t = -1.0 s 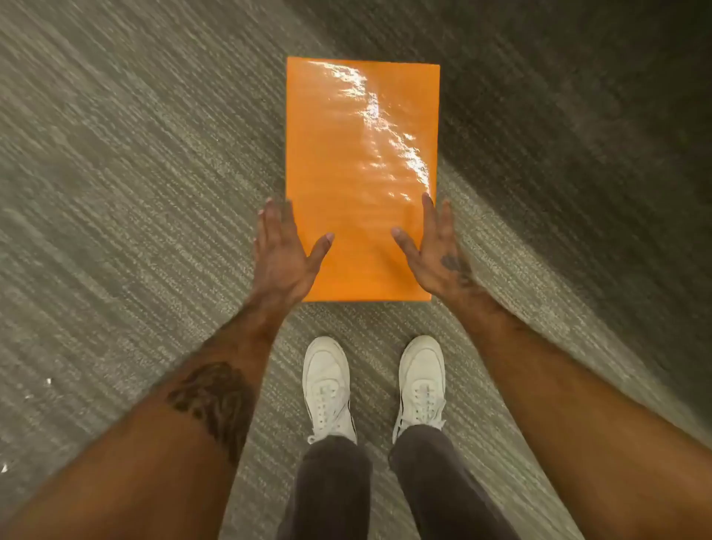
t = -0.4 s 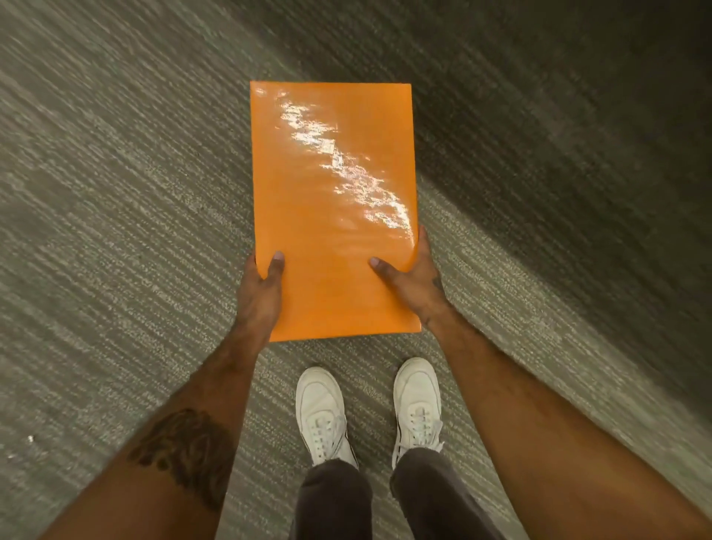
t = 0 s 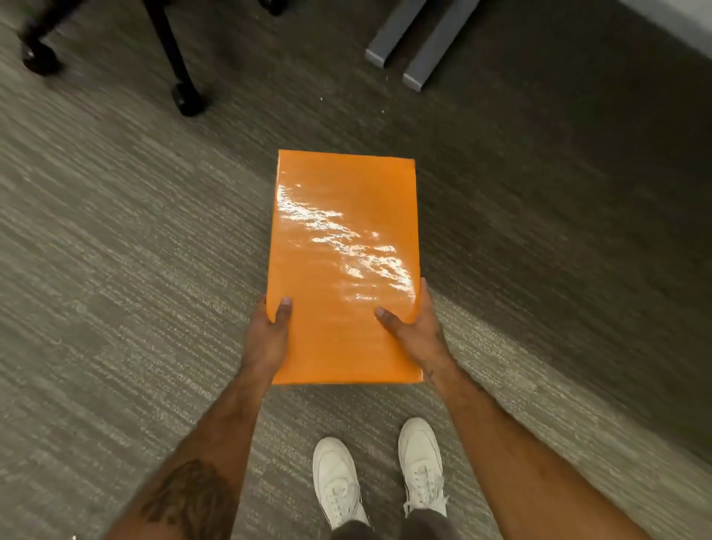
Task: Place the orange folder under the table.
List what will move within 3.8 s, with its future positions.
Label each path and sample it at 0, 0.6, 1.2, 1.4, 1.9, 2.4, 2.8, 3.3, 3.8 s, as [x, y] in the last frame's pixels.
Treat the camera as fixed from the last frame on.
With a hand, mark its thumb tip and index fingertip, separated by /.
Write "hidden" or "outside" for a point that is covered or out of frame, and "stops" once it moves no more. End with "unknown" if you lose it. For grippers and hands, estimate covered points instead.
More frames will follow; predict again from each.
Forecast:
glossy orange folder: [346, 265] [451, 139] [494, 61] [495, 67] [496, 78] [492, 84] [493, 83] [503, 54] [510, 33]
left hand: [285, 295]/[280, 291] [365, 153]/[343, 124] [421, 61]/[408, 46] [429, 65]/[422, 48] [442, 76]/[435, 63] [441, 88]/[432, 76] [433, 110]/[410, 96] [441, 90]/[444, 82] [448, 61]/[454, 51]
right hand: [376, 308]/[418, 274] [475, 197]/[529, 185] [499, 118]/[544, 115] [497, 121]/[536, 118] [498, 121]/[527, 123] [498, 123]/[520, 126] [492, 148]/[513, 160] [502, 125]/[516, 117] [513, 99]/[522, 96]

